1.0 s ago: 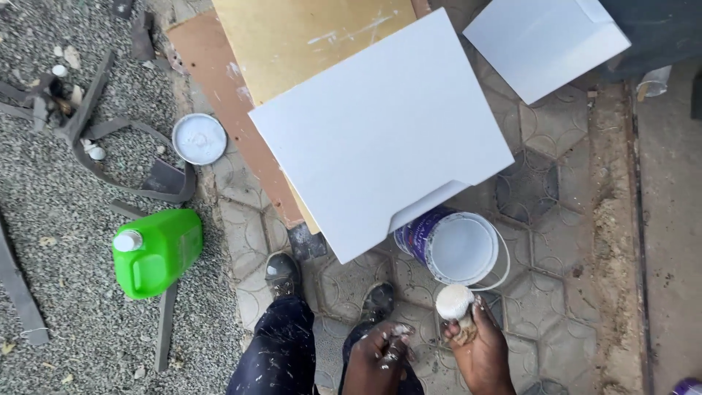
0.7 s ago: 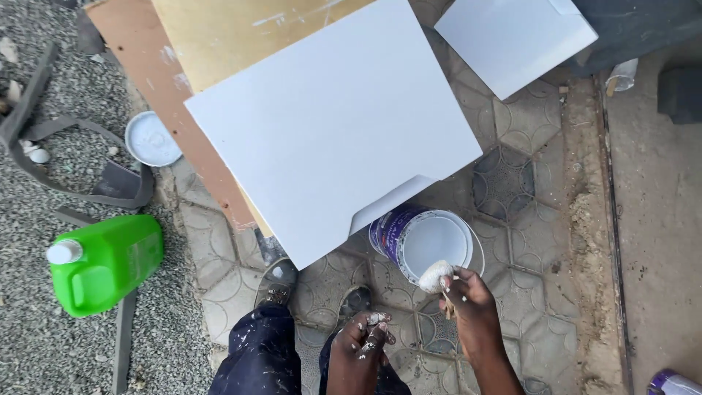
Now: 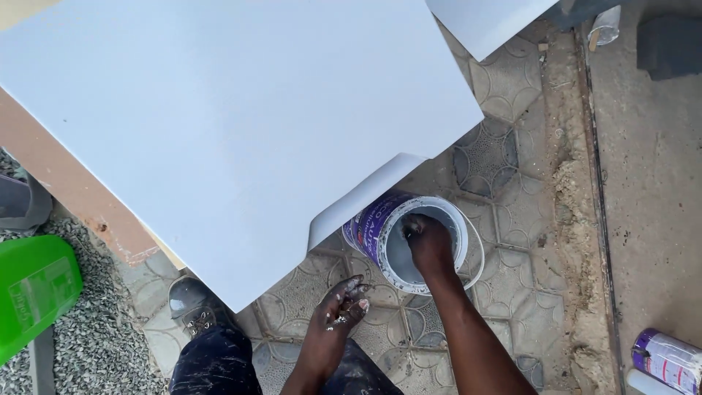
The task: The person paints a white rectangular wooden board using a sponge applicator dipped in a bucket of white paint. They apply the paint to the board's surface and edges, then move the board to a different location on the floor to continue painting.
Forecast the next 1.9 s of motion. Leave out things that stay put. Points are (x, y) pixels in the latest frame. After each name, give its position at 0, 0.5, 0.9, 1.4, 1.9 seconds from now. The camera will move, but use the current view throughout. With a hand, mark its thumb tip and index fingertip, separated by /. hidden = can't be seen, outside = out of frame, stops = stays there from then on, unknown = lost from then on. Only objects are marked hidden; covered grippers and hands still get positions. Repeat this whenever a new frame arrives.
white sponge applicator: (411, 229) (408, 226) (409, 234) (401, 250) (412, 260)
left hand: (367, 304)/(360, 277) (370, 303)/(367, 273) (354, 296)/(355, 267) (366, 288)/(371, 270) (360, 279)/(370, 263)
right hand: (410, 230)/(400, 233) (404, 226)/(402, 234) (414, 222)/(412, 226) (411, 248)/(406, 242) (418, 243)/(416, 249)

